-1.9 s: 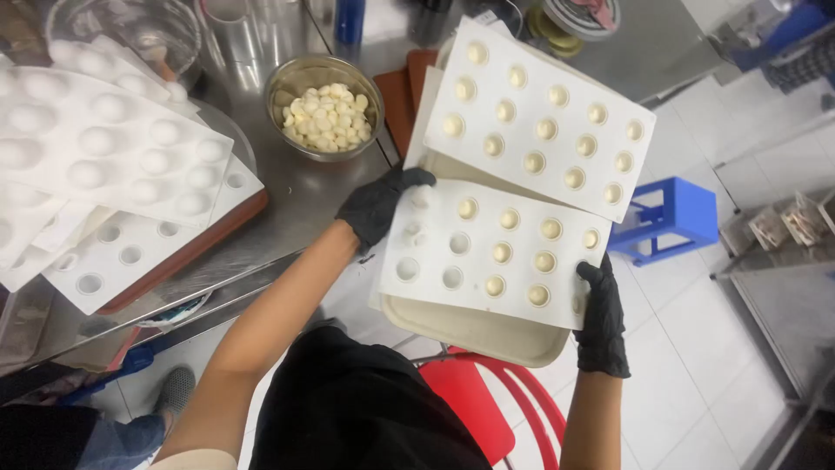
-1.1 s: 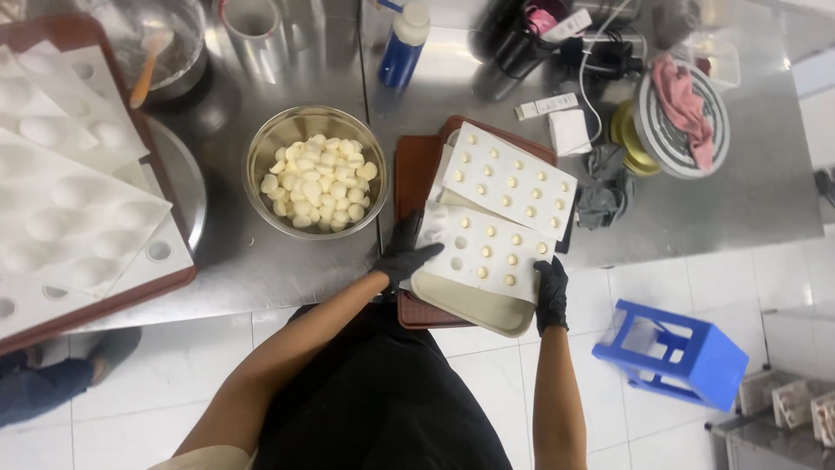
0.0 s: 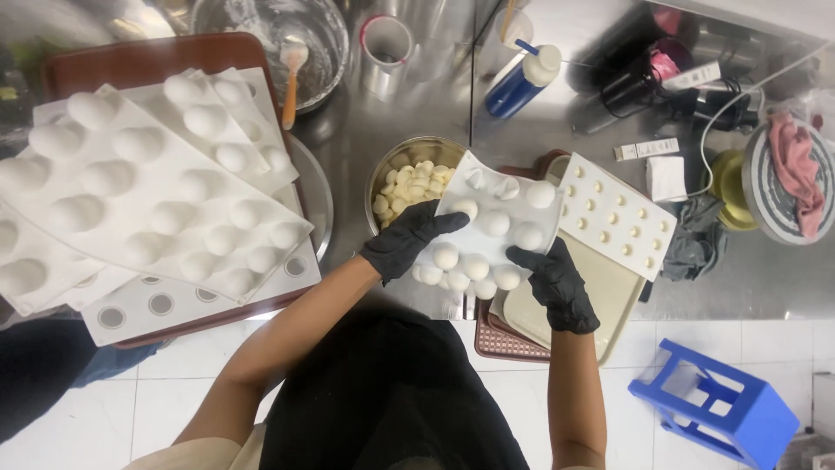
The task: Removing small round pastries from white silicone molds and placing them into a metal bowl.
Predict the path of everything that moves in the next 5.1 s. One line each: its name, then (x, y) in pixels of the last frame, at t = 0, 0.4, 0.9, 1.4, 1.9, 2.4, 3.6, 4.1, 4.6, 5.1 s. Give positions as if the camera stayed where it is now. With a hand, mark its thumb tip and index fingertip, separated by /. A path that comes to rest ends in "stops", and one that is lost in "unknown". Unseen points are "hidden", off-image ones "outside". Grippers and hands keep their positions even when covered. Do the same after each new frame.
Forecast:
white silicone mold: (492, 225) (473, 204) (442, 209) (446, 201) (449, 209) (461, 201) (477, 178) (426, 213) (437, 236) (420, 235)
left hand: (464, 219)/(473, 213) (445, 196)/(457, 192) (436, 182)/(443, 178) (446, 184)/(443, 178) (447, 183)/(453, 178) (442, 182)/(444, 170) (446, 223)/(451, 206) (431, 198)/(430, 176) (431, 219)/(436, 201) (419, 211)/(419, 185)
right hand: (514, 251)/(513, 226) (495, 197)/(491, 182) (466, 207)/(453, 190) (480, 200)/(476, 182) (492, 202)/(485, 188) (504, 203)/(498, 186) (508, 216)/(501, 190) (451, 218)/(447, 201) (460, 255)/(456, 244) (437, 264)/(437, 248)

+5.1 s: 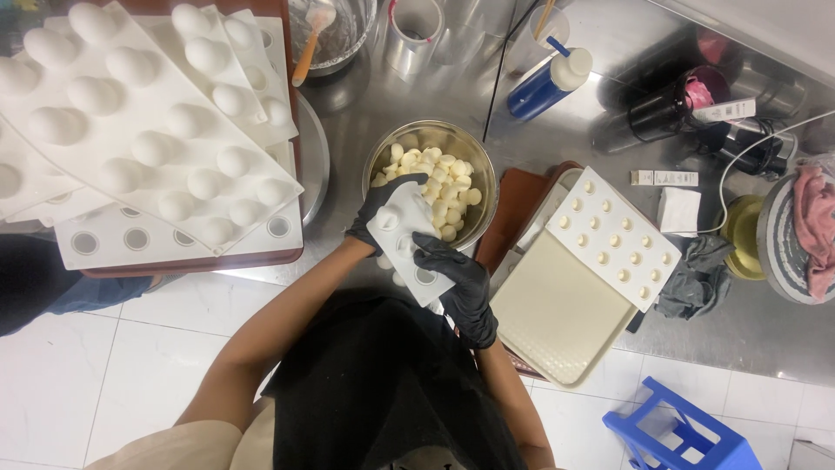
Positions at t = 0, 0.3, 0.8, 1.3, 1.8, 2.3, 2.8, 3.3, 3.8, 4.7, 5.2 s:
white silicone mold: (410, 243) (463, 196) (453, 216) (440, 206) (445, 199) (441, 202) (437, 201) (439, 194) (439, 188) (434, 167) (427, 166)
left hand: (414, 218)/(418, 192) (422, 218)/(433, 218) (431, 211)/(435, 192) (428, 208)/(433, 197) (426, 190)/(423, 180) (434, 201)/(432, 201) (429, 194)/(433, 186) (420, 184)/(418, 194) (414, 193)/(424, 186) (421, 173)/(412, 143) (414, 163)/(412, 141)
right hand: (421, 276)/(423, 260) (501, 198)/(506, 181) (457, 212)/(457, 200) (441, 198)/(454, 179) (470, 209)/(467, 188) (464, 182)/(466, 174) (459, 191)/(456, 182) (484, 185)/(467, 181) (457, 223)/(454, 201) (464, 193)/(458, 175) (466, 190)/(457, 177)

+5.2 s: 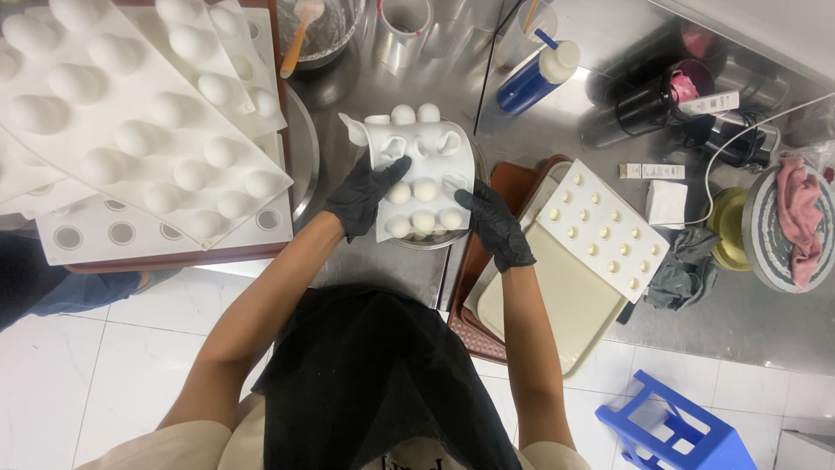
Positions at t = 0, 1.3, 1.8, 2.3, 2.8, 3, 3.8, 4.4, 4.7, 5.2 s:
white silicone mold: (420, 167) (434, 165) (445, 162) (443, 181) (453, 184) (446, 179) (439, 179) (458, 145) (452, 142) (444, 106)
left hand: (407, 163)/(406, 142) (437, 182)/(432, 169) (442, 181)/(441, 165) (424, 197)/(427, 177) (425, 187)/(436, 180) (433, 180)/(429, 169) (426, 179)/(427, 168) (430, 145)/(433, 137) (420, 147)/(434, 140) (442, 137)/(445, 120)
right hand: (458, 191)/(450, 179) (438, 186)/(448, 182) (439, 184)/(445, 179) (452, 190)/(454, 169) (464, 185)/(471, 165) (454, 185)/(460, 169) (446, 191)/(450, 174) (474, 152)/(481, 130) (498, 159)/(490, 125) (476, 165)/(476, 130)

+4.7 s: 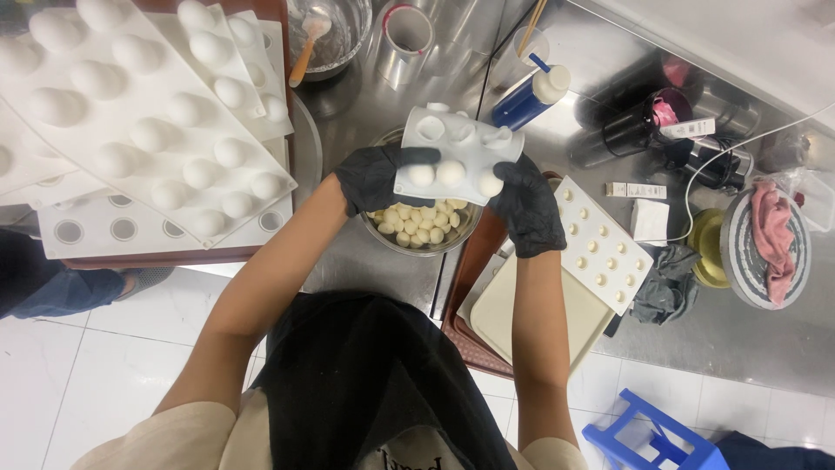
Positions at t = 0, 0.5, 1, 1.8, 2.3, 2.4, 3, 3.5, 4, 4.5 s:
white silicone mold: (457, 151) (451, 117) (441, 158) (445, 160) (440, 164) (439, 163) (433, 163) (432, 162) (432, 155) (431, 153)
left hand: (426, 155)/(439, 149) (448, 146)/(451, 131) (431, 188)/(432, 175) (440, 190)/(440, 168) (430, 191)/(431, 184) (427, 186)/(426, 179) (419, 195)/(419, 182) (420, 190)/(417, 179) (422, 185)/(428, 173) (409, 181)/(403, 170)
right hand: (501, 169)/(493, 137) (480, 175)/(480, 141) (458, 200)/(453, 188) (441, 213)/(444, 193) (432, 197)/(440, 185) (431, 197)/(441, 181) (426, 199)/(435, 192) (423, 197)/(433, 182) (441, 186)/(443, 182) (436, 189)/(441, 191)

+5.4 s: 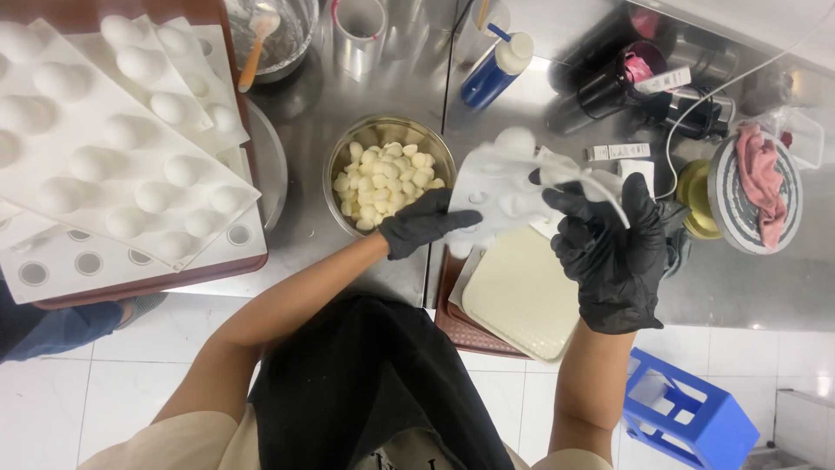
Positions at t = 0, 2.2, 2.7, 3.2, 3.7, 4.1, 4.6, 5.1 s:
white silicone mold: (522, 189) (98, 153) stops
white silicone mold: (548, 222) (585, 187) (417, 234) (392, 231) (392, 232) (378, 233) (388, 239) (396, 232)
left hand: (478, 219)/(482, 211) (88, 190)/(58, 159) (394, 218)/(401, 190) (376, 196)/(382, 182) (381, 213)/(379, 194) (367, 183)/(375, 186) (385, 187)/(390, 182) (387, 187)/(390, 185)
right hand: (641, 180)/(564, 196) (602, 200)/(597, 199) (475, 216)/(462, 200) (413, 187)/(406, 173) (403, 187)/(398, 177) (397, 201)/(391, 182) (399, 190)/(393, 168) (406, 182)/(401, 169)

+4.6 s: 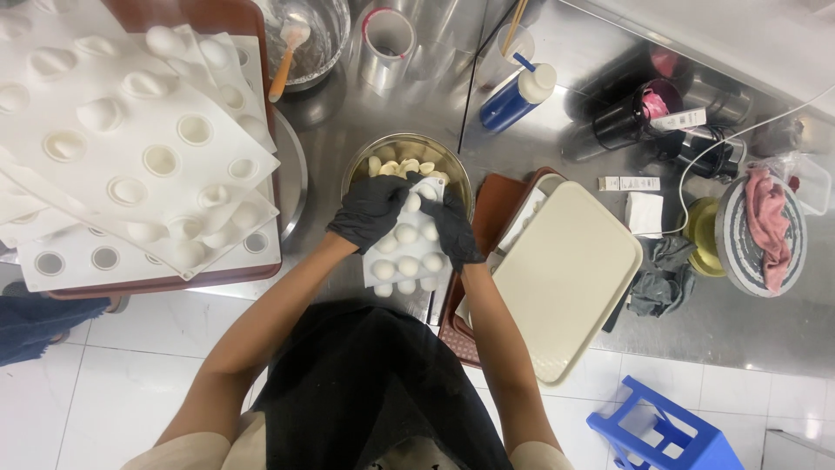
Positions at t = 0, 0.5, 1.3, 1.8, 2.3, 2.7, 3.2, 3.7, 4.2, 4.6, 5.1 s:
left hand: (403, 191)/(409, 186) (405, 191)/(407, 189) (422, 246)/(416, 215) (419, 243)/(418, 212) (417, 229)/(411, 221) (403, 209)/(407, 194) (401, 217)/(410, 195) (398, 222)/(400, 184) (403, 220)/(400, 202) (402, 211)/(402, 192) (389, 227)/(404, 210)
right hand: (417, 195)/(412, 172) (423, 188)/(418, 175) (433, 201)/(430, 192) (436, 205)/(431, 193) (431, 224)/(431, 204) (415, 237)/(414, 209) (437, 220)/(433, 206) (449, 219)/(436, 216) (440, 232)/(429, 207) (435, 238)/(433, 200) (451, 229)/(447, 214)

